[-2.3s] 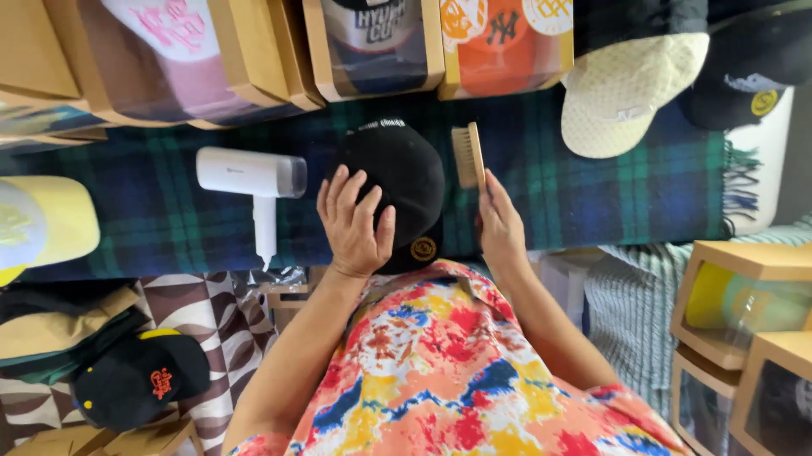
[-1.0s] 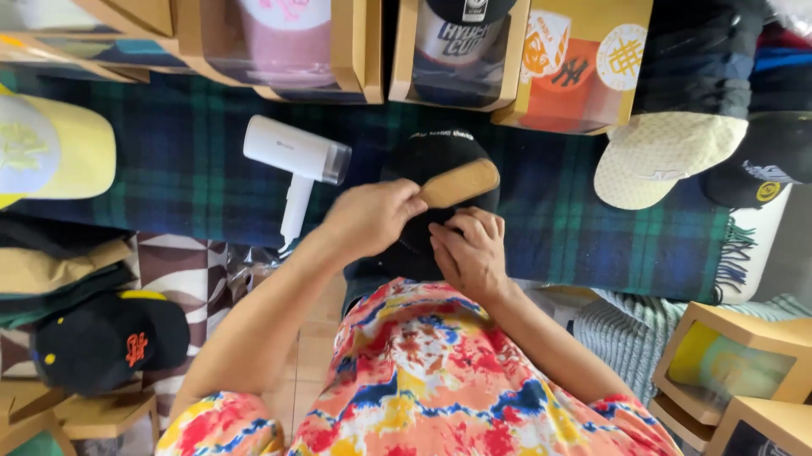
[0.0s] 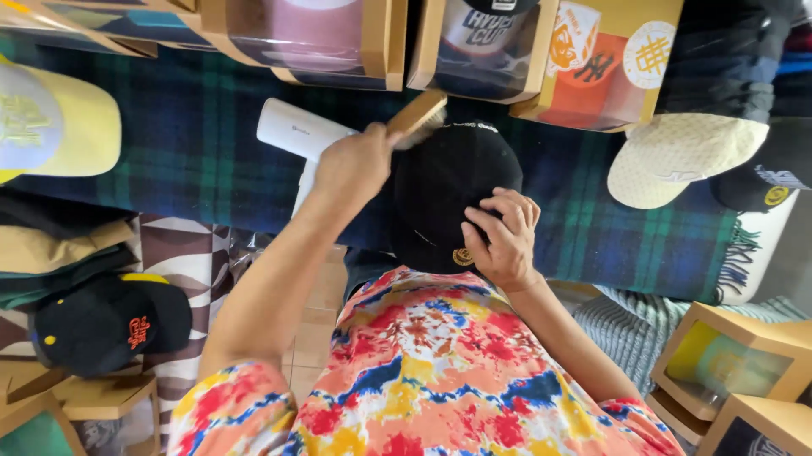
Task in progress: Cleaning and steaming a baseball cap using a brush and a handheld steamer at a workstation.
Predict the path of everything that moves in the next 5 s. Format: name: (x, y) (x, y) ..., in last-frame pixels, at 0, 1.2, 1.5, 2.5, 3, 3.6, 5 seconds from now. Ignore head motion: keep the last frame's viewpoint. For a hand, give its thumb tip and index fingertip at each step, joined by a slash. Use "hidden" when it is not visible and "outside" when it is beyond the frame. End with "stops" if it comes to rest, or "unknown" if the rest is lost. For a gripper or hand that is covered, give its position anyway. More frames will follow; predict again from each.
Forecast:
wooden bristle brush: (411, 122) (375, 213) (386, 197) (430, 205) (446, 110) (381, 189) (552, 206)
left hand: (397, 140)/(377, 148) (369, 239)/(369, 246) (373, 227)/(374, 236) (407, 234)/(399, 224) (430, 113)/(414, 128) (370, 221)/(360, 233) (405, 236)/(400, 219)
right hand: (463, 221)/(467, 211) (486, 151)/(490, 127) (487, 149)/(492, 125) (520, 147)/(511, 137) (522, 158)/(513, 155) (519, 154)/(509, 139) (543, 235)/(536, 251)

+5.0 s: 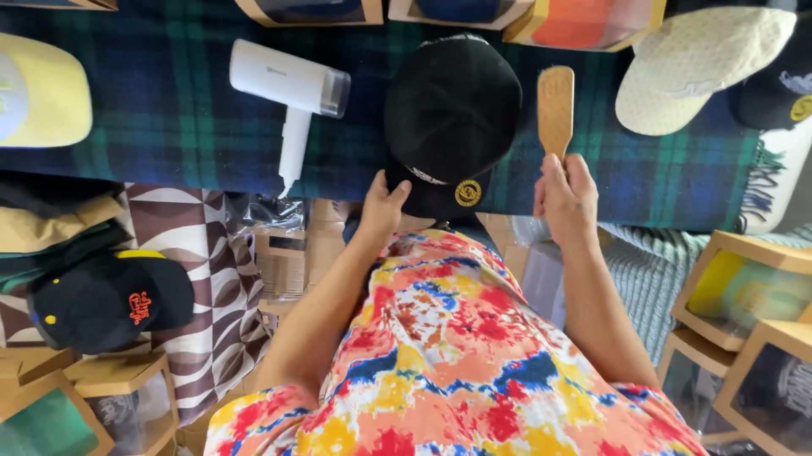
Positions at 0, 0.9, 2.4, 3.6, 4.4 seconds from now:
wooden bristle brush: (556, 124) (413, 199) (419, 221) (513, 181) (490, 130)
left hand: (401, 184)/(395, 168) (372, 165)/(403, 179) (383, 173)/(381, 175) (392, 181)/(393, 177) (391, 188)/(390, 187)
right hand: (547, 158)/(540, 178) (435, 214)/(450, 216) (444, 231)/(447, 230) (530, 194)/(549, 193) (512, 159)/(536, 169)

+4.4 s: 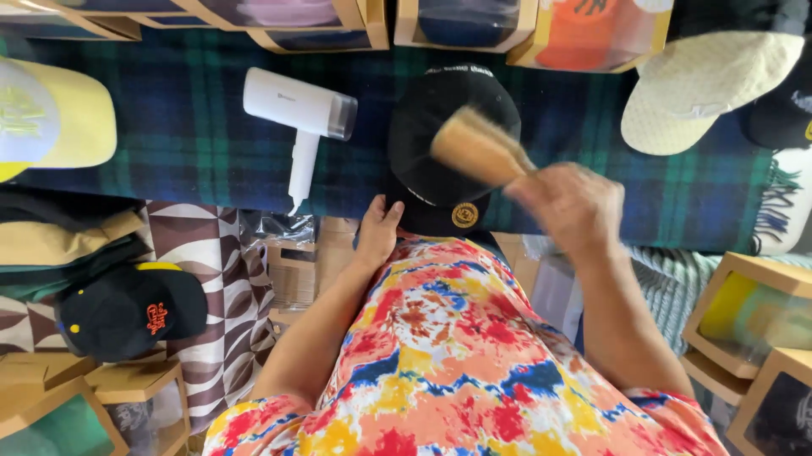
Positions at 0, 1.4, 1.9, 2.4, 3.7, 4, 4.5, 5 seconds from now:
wooden bristle brush: (488, 155) (521, 140) (444, 110) (439, 63) (361, 132) (369, 156) (398, 155) (422, 83)
left hand: (397, 204)/(397, 203) (403, 199)/(391, 200) (443, 156)/(442, 148) (421, 80)/(395, 82) (351, 157)/(340, 165) (363, 181)/(354, 192) (389, 190)/(376, 187) (402, 105)/(379, 113)
right hand: (510, 183)/(534, 192) (526, 152)/(519, 173) (440, 183)/(450, 147) (448, 188)/(444, 181) (463, 177)/(461, 172) stops

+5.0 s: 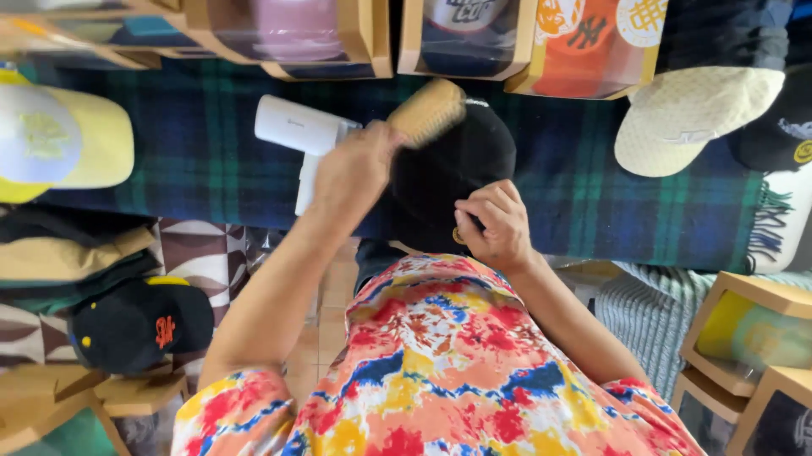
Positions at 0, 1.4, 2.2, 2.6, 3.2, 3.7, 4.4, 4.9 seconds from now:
wooden bristle brush: (420, 119) (378, 206) (490, 145) (519, 117) (492, 209) (413, 246) (568, 171) (562, 176)
left hand: (401, 139)/(380, 146) (374, 227)/(373, 236) (407, 225)/(389, 201) (407, 227)/(395, 207) (404, 223)/(397, 209) (373, 204)/(396, 218) (399, 221)/(401, 218) (398, 217)/(396, 209)
right hand: (458, 208)/(456, 205) (475, 200)/(483, 184) (495, 181)/(507, 183) (527, 145)/(524, 161) (493, 236)/(500, 244) (437, 264)/(444, 266) (561, 201)/(574, 183) (518, 178)/(527, 145)

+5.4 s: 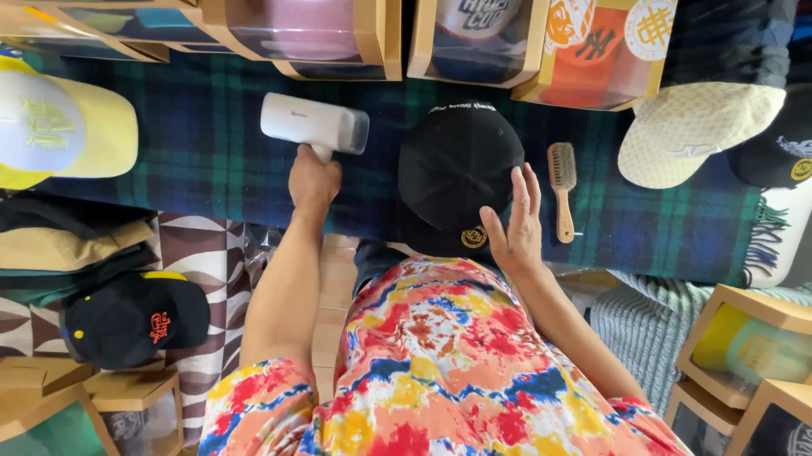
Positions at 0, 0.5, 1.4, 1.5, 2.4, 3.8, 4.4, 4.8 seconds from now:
white handheld steamer: (315, 125) (380, 130) (543, 129) (535, 125) (538, 122) (519, 49) (452, 36) (518, 39)
left hand: (333, 164)/(315, 158) (375, 167)/(333, 161) (495, 129)/(491, 113) (486, 133)/(484, 113) (484, 127)/(478, 118) (487, 63)/(486, 38) (426, 58)/(414, 46) (482, 61)/(475, 55)
right hand: (485, 209)/(515, 172) (442, 228)/(445, 222) (434, 209)/(440, 211) stops

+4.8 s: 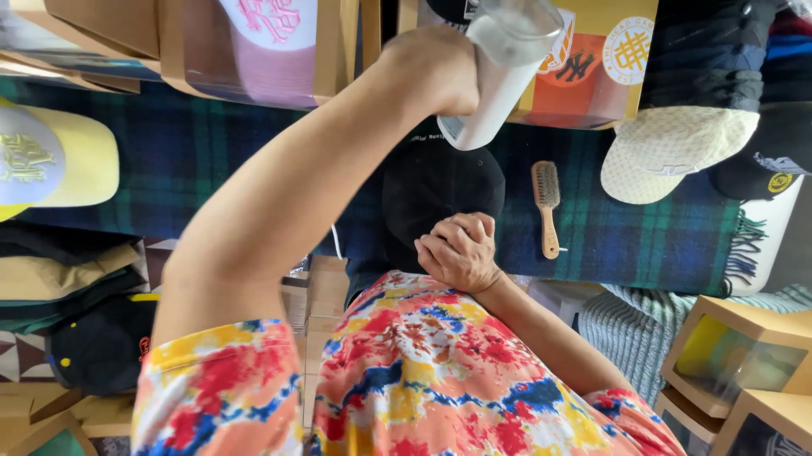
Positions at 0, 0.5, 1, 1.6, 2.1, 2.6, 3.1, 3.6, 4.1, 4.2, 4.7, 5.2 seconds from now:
white handheld steamer: (497, 73) (419, 152) (400, 114) (442, 158) (343, 202) (339, 187) (331, 185) (434, 124) (444, 132) (432, 146) (499, 106) (390, 151)
left hand: (462, 97)/(456, 89) (392, 200)/(374, 175) (390, 162)/(372, 150) (407, 200)/(387, 187) (348, 236)/(345, 225) (342, 215)/(339, 211) (333, 216)/(330, 192) (395, 163)/(383, 144) (414, 177)/(389, 155) (405, 195)/(377, 167) (455, 131)/(433, 120) (389, 193)/(354, 178)
right hand: (417, 238)/(423, 243) (417, 242)/(425, 243) (436, 222)/(443, 214) (476, 179)/(471, 154) (476, 171)/(476, 136) (477, 172)/(477, 139) (470, 175)/(477, 141) (476, 173)/(480, 146) (479, 172)/(487, 147) (480, 174)/(486, 147) (492, 169)/(484, 151) (492, 169)/(488, 144)

